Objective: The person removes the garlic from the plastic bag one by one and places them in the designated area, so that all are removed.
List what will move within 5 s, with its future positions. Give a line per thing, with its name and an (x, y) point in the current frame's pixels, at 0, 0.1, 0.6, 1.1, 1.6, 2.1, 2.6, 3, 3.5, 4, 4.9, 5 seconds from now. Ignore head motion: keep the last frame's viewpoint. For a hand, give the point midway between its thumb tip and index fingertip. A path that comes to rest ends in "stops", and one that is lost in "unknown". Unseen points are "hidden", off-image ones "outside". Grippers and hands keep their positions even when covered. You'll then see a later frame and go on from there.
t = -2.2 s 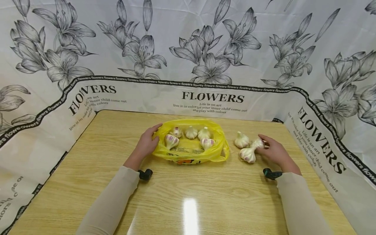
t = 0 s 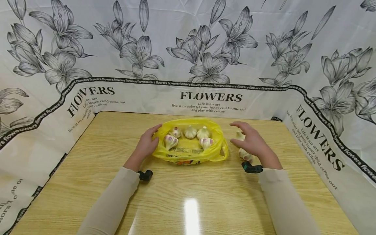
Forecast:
purple-streaked garlic bulb: (206, 143) (206, 143) (206, 143) (206, 143) (206, 143) (206, 142) (205, 144) (203, 146) (202, 148) (202, 145) (211, 136) (214, 136)
right hand: (236, 131) (234, 132) (226, 134) (220, 136) (213, 137) (208, 140) (209, 143) (206, 145) (207, 145) (206, 143) (215, 136) (217, 136)

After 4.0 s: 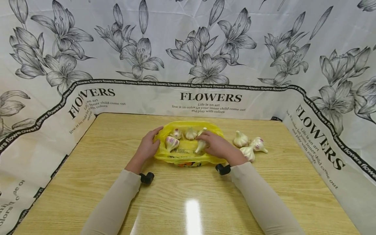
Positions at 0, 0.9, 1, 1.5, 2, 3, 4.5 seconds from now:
purple-streaked garlic bulb: (201, 146) (211, 137) (213, 136) (225, 133) (233, 133) (239, 139) (233, 151)
right hand: (206, 144) (215, 137) (217, 136) (227, 133) (235, 132) (241, 138) (238, 148)

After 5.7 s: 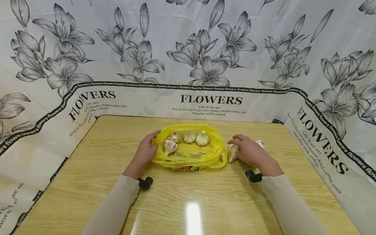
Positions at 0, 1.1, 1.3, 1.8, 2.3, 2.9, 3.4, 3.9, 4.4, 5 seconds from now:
purple-streaked garlic bulb: (170, 147) (170, 147) (170, 147) (170, 147) (170, 147) (170, 147) (170, 147) (169, 148) (169, 150) (176, 152)
right hand: (238, 145) (216, 140) (211, 140) (202, 141) (194, 143) (186, 144) (180, 147) (175, 149) (173, 150) (181, 150)

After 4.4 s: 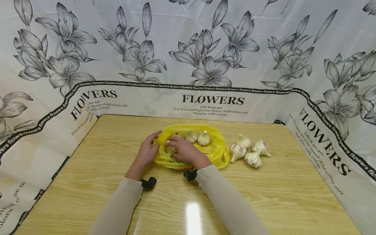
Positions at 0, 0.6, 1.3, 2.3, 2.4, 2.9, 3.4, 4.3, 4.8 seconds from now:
purple-streaked garlic bulb: (171, 149) (178, 151) (186, 150) (200, 146) (202, 145) (216, 143) (228, 141) (251, 139) (266, 141)
right hand: (175, 150) (183, 150) (190, 150) (202, 146) (203, 146) (215, 144) (229, 141) (255, 137) (270, 138)

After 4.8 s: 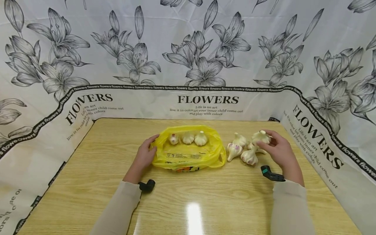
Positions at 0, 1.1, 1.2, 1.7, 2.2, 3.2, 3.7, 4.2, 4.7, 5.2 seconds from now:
purple-streaked garlic bulb: (261, 138) (268, 154) (267, 155) (266, 156) (266, 157) stops
right hand: (265, 136) (271, 151) (270, 152) (268, 153) (268, 153) (264, 140) (253, 138) (239, 136) (224, 134) (213, 133)

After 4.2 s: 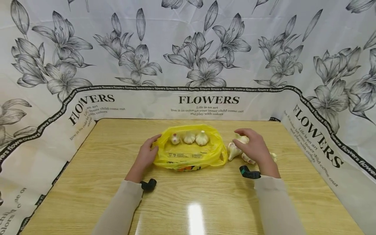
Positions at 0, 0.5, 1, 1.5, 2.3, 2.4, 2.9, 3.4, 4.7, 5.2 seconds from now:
white garlic bulb: (202, 138) (202, 138) (202, 138) (202, 138) (201, 137) (201, 137) (199, 138) (196, 143) (198, 141) (204, 139)
right hand: (239, 135) (224, 133) (214, 133) (209, 132) (205, 133) (205, 133) (202, 138) (198, 140) (201, 142) (206, 139)

